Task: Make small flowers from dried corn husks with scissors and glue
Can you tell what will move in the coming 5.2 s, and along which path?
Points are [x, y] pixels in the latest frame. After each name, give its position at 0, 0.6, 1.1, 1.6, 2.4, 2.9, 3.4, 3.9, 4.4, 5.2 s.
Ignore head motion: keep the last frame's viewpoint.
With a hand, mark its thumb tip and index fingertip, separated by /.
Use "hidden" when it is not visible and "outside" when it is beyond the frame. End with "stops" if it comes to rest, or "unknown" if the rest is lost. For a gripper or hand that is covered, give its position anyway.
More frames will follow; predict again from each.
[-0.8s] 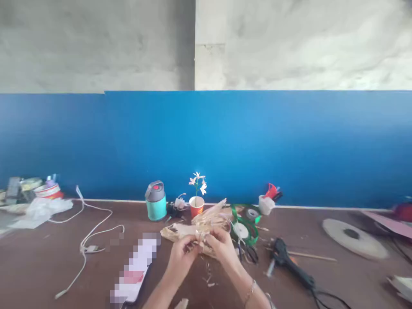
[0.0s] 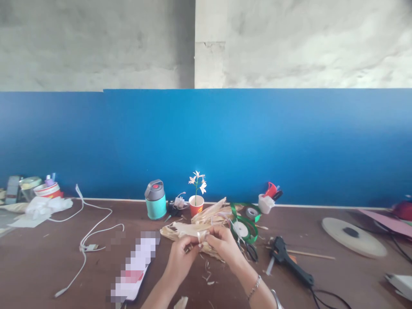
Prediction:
small corn husk flower: [201, 238] [201, 237] [203, 243] [202, 242] [201, 244] [200, 240] [199, 240] [199, 238] [200, 240] [203, 247]
left hand: [200, 244]/[202, 245] [201, 246]/[202, 248] [203, 248]/[203, 251] [206, 249]/[203, 253] [206, 249]/[200, 254] [201, 246]/[198, 249] [198, 245]/[197, 246] [199, 245]/[197, 246] [201, 247]/[197, 251] [209, 255]/[202, 259]
right hand: [207, 237]/[208, 241] [207, 237]/[205, 234] [206, 242]/[206, 244] [207, 241]/[208, 244] [205, 241]/[206, 243] [203, 240]/[207, 247] [202, 241]/[206, 247] [200, 241]/[205, 245] [200, 240]/[206, 244] [204, 244]/[207, 247]

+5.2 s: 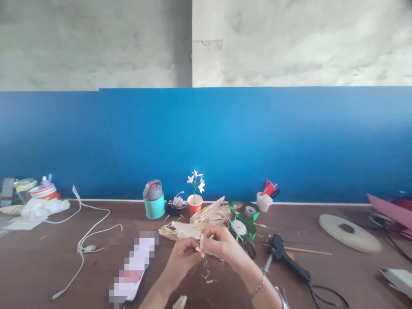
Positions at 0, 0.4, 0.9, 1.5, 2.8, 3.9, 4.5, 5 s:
small corn husk flower: [202, 245] [202, 234] [200, 235] [200, 234] [201, 236] [198, 232] [195, 232] [194, 232]
left hand: [207, 254]/[201, 257] [202, 243]/[198, 238] [195, 241]/[198, 243] [197, 242]/[198, 237] [198, 243]/[202, 242] [194, 236]/[193, 241] stops
right hand: [203, 243]/[205, 246] [206, 231]/[207, 236] [203, 238]/[205, 241] [205, 237]/[208, 242] [205, 237]/[207, 242] [206, 227]/[204, 225] [197, 237]/[200, 242] [197, 239]/[196, 244]

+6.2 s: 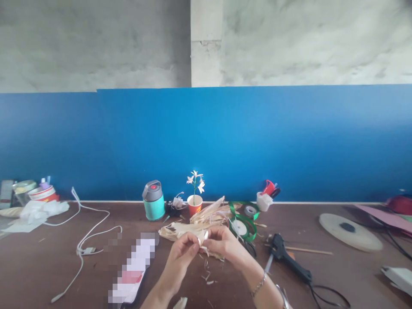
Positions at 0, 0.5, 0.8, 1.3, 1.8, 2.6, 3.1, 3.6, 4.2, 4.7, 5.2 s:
small corn husk flower: [202, 239] [201, 240] [201, 240] [200, 240] [199, 238] [200, 243] [203, 256] [196, 248] [197, 248] [204, 267] [200, 258]
left hand: [200, 242]/[199, 248] [199, 241]/[197, 246] [200, 240]/[200, 243] [199, 242]/[197, 250] [197, 240]/[196, 246] [197, 242]/[196, 250] [199, 255]/[198, 260] [194, 249]/[195, 254] [195, 249]/[193, 256] [200, 265]/[201, 267] [197, 260]/[200, 257]
right hand: [200, 244]/[205, 247] [202, 241]/[211, 249] [203, 238]/[210, 246] [200, 238]/[207, 247] [199, 236]/[204, 248] [205, 233]/[204, 243] [202, 246]/[203, 249] [203, 231]/[203, 246] [201, 247]/[201, 247] [201, 260]/[201, 262] [202, 249]/[199, 247]

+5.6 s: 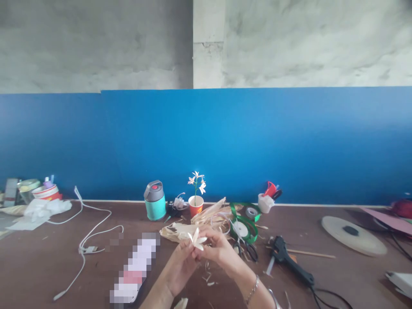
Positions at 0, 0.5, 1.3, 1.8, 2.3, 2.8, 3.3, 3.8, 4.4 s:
small corn husk flower: [196, 240] [199, 236] [200, 243] [202, 245] [201, 246] [204, 247] [202, 255] [202, 238] [201, 235]
left hand: [193, 242]/[196, 246] [194, 234]/[197, 242] [197, 237]/[198, 248] [199, 239]/[199, 250] [201, 241]/[198, 251] [203, 242]/[201, 251] [201, 244]/[200, 254] [201, 238]/[201, 250] [198, 237]/[198, 249]
right hand: [196, 252]/[195, 243] [199, 238]/[201, 241] [199, 246]/[201, 245] [201, 250]/[202, 249] [199, 248]/[202, 249] [203, 252]/[203, 250] [200, 256]/[201, 257] [204, 237]/[205, 239] [202, 237]/[204, 238]

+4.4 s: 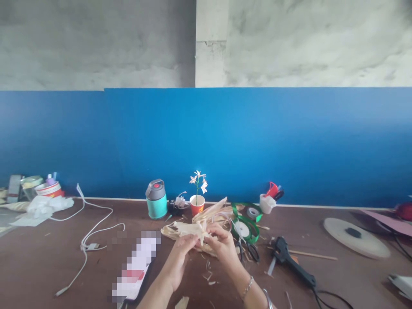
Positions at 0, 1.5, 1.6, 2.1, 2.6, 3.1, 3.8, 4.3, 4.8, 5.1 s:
small corn husk flower: [203, 234] [207, 234] [208, 234] [202, 235] [196, 234] [200, 238] [200, 240] [206, 249] [203, 250] [202, 248]
left hand: [199, 236]/[199, 248] [206, 242]/[198, 255] [206, 244]/[198, 254] [199, 239]/[200, 234] [192, 237]/[195, 237] [194, 240]/[198, 239] [197, 240]/[200, 245] [205, 248]/[204, 251] [205, 248]/[203, 256] [205, 248]/[201, 256]
right hand: [203, 236]/[206, 237] [211, 237]/[208, 244] [210, 237]/[208, 243] [201, 237]/[204, 238] [202, 232]/[200, 237] [202, 236]/[205, 241] [201, 237]/[202, 242] [205, 249]/[207, 248] [203, 247]/[206, 251] [201, 243]/[204, 249]

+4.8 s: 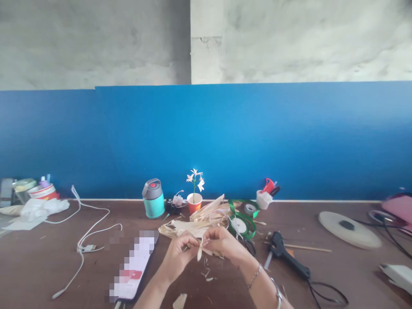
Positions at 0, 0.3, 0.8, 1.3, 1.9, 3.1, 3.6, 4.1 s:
small corn husk flower: [201, 247] [200, 245] [198, 236] [194, 235] [198, 235] [194, 238] [198, 243] [199, 244]
left hand: [203, 245]/[200, 253] [202, 245]/[199, 253] [197, 239]/[198, 234] [192, 235]/[192, 237] [195, 238]/[197, 241] [193, 237]/[194, 242] [198, 239]/[198, 247] [200, 240]/[198, 251]
right hand: [200, 245]/[203, 248] [198, 241]/[201, 247] [200, 235]/[201, 236] [196, 240]/[200, 242] [200, 231]/[205, 233] [199, 237]/[203, 237] [200, 236]/[203, 240] [202, 228]/[202, 237]

